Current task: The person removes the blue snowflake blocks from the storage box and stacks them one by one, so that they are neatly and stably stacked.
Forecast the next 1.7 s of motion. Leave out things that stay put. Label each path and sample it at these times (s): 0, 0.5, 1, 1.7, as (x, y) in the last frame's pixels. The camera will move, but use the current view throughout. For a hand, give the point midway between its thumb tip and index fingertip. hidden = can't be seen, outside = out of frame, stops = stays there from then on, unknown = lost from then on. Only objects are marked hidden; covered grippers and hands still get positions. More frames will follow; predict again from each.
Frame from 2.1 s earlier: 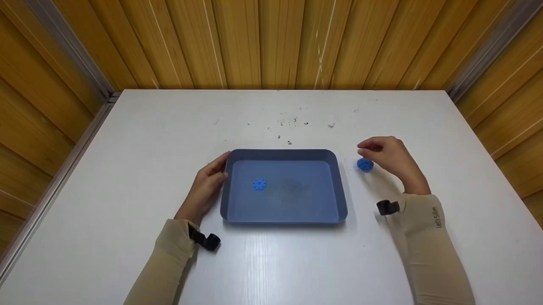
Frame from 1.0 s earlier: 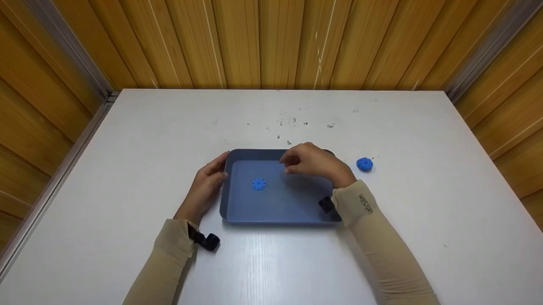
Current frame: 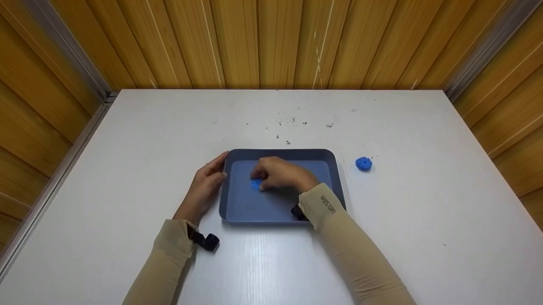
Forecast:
blue snowflake block: (257, 184) (259, 186) (263, 184) (284, 175)
right hand: (260, 187) (263, 191) (267, 188) (288, 173)

